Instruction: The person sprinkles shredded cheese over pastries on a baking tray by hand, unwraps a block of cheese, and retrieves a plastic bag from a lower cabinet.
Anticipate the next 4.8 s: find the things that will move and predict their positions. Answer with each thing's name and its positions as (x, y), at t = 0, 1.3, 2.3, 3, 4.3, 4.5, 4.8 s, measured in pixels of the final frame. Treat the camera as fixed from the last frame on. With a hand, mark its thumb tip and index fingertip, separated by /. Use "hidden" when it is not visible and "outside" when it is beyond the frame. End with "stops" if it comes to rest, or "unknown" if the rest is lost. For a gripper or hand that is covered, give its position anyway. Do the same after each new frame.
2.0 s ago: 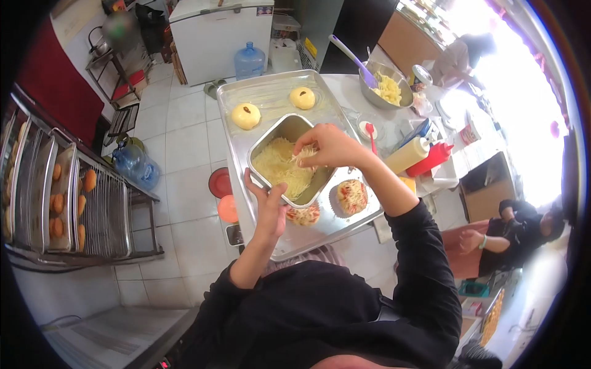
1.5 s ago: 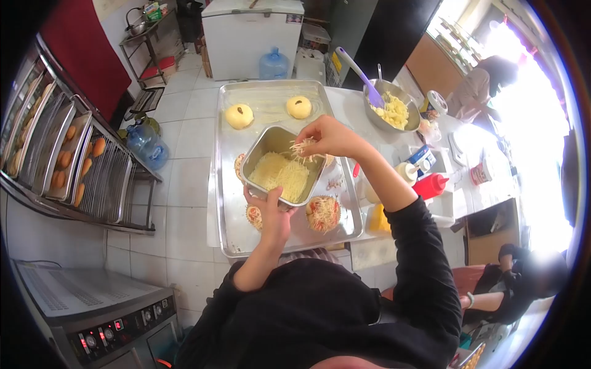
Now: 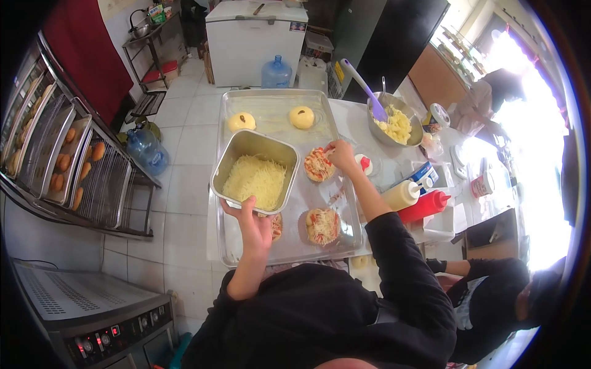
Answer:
square metal container of shredded cheese: (255, 173) (248, 175) (246, 174) (239, 175) (238, 175) (240, 175) (244, 173)
left hand: (253, 200)/(227, 190) (248, 201)/(221, 191) (241, 200)/(228, 186) stops
right hand: (330, 157)/(326, 151) (326, 154)/(326, 154) (326, 147)/(325, 140) (297, 178)/(296, 177) (327, 151)/(326, 149) stops

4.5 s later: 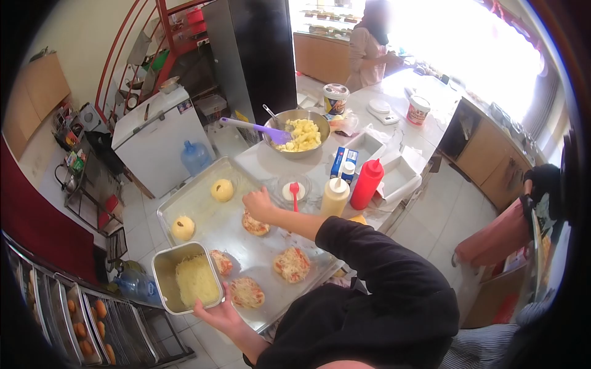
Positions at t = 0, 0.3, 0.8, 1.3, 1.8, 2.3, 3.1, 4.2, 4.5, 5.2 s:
square metal container of shredded cheese: (187, 278) (190, 274) (232, 253) (241, 249) (240, 250) (240, 252) (196, 274) (196, 274) (198, 271) (214, 262)
left hand: (195, 300)/(191, 288) (198, 298)/(191, 288) (238, 279)/(210, 277) (242, 274)/(215, 273) (244, 275)/(216, 274) (247, 272)/(217, 274) (201, 295)/(186, 295) (201, 294)/(186, 295) (205, 293)/(188, 294) (218, 282)/(194, 285)
right hand: (252, 208)/(251, 207) (253, 209)/(248, 208) (243, 272)/(236, 264) (239, 265)/(234, 260) (238, 265)/(232, 259) (236, 254)/(228, 251) (256, 211)/(251, 207) (261, 209)/(256, 210) (264, 210)/(261, 209) (250, 207)/(246, 204)

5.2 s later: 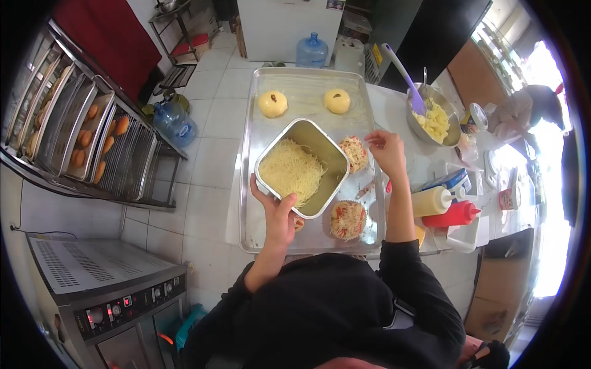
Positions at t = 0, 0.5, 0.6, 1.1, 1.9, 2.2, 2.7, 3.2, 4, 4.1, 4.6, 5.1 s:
square metal container of shredded cheese: (302, 169) (322, 184) (319, 183) (285, 170) (277, 167) (277, 168) (275, 175) (308, 178) (287, 172) (272, 167) (248, 175) (225, 183)
left hand: (293, 194)/(257, 173) (313, 209)/(272, 181) (309, 208)/(269, 181) (280, 195)/(246, 184) (269, 195)/(236, 182) (269, 196)/(236, 181) (264, 203)/(245, 182) (298, 208)/(262, 181) (275, 202)/(252, 178) (259, 199)/(246, 175) unknown
right hand: (371, 145)/(369, 139) (317, 192)/(315, 186) (317, 186)/(315, 181) (366, 141)/(364, 136) (357, 151)/(353, 145) (360, 138)/(360, 133) (358, 140)/(360, 136) (318, 197)/(313, 187) (368, 221)/(364, 215) (360, 227)/(357, 222) (355, 228)/(355, 223) (355, 218)/(355, 212)

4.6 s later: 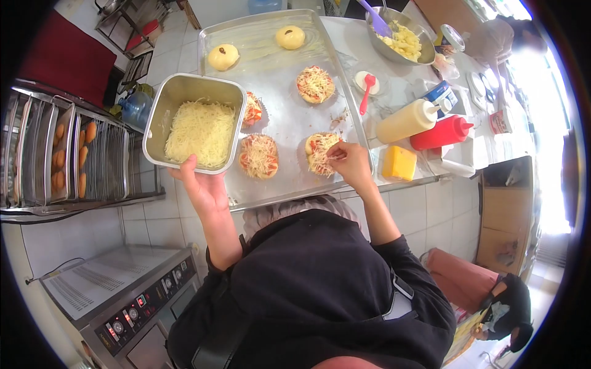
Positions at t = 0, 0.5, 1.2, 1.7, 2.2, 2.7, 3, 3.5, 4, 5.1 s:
square metal container of shredded cheese: (194, 125) (174, 140) (132, 147) (142, 133) (246, 158) (439, 277) (462, 243) (506, 182) (500, 149) (498, 149)
right hand: (333, 160)/(332, 154) (329, 146)/(327, 140) (265, 146)/(261, 142) (258, 152)/(256, 148) (294, 190)/(296, 189) (455, 296)/(450, 268) (463, 255)/(456, 240) (506, 196)/(503, 192) (500, 161)/(496, 158) (398, 188)/(409, 159)

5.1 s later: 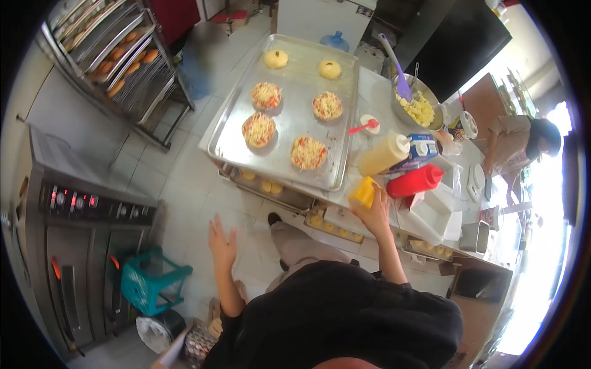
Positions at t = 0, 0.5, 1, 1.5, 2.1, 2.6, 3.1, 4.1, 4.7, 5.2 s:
wrapped yellow cheese block: (363, 193) (363, 197) (247, 215) (234, 225) (299, 297) (273, 289) (289, 298) (289, 283) (290, 280) (288, 278)
left hand: (233, 230)/(216, 215) (250, 147)/(259, 132) (238, 208)/(252, 221) (227, 220)/(241, 229) (312, 287)/(324, 313) (251, 293)/(270, 302) (268, 299)/(286, 306) (297, 281)/(311, 289) (301, 269)/(307, 282) (293, 276)/(300, 287)
right hand: (356, 207)/(375, 184) (355, 206)/(379, 190) (222, 212)/(261, 200) (245, 244)/(284, 236) (285, 272)/(269, 259) (256, 291)/(253, 279) (278, 298)/(276, 288) (285, 265)/(287, 256) (291, 271)/(290, 265) (283, 268)/(281, 262)

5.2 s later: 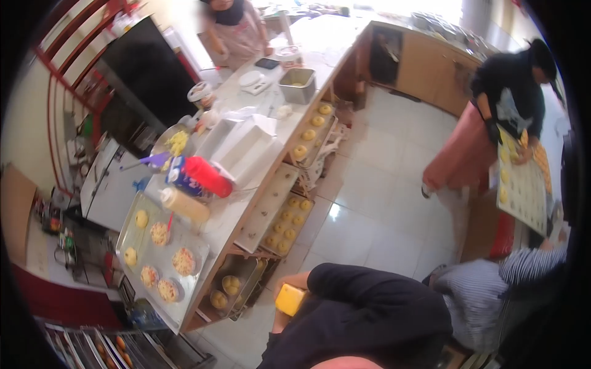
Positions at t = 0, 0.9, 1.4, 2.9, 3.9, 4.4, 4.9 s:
wrapped yellow cheese block: (291, 299) (296, 297) (292, 296) (254, 316) (230, 218) (206, 213) (183, 241)
left hand: (268, 302)/(284, 297) (274, 290)/(295, 289) (277, 285)/(299, 283) (241, 322)/(251, 315) (238, 227)/(221, 214) (222, 229)/(189, 218) (200, 250)/(174, 242)
right hand: (274, 304)/(273, 303) (272, 297)/(276, 305) (282, 281)/(284, 286) (260, 333)/(258, 313) (241, 235)/(223, 208) (218, 225)/(198, 197) (189, 238)/(182, 222)

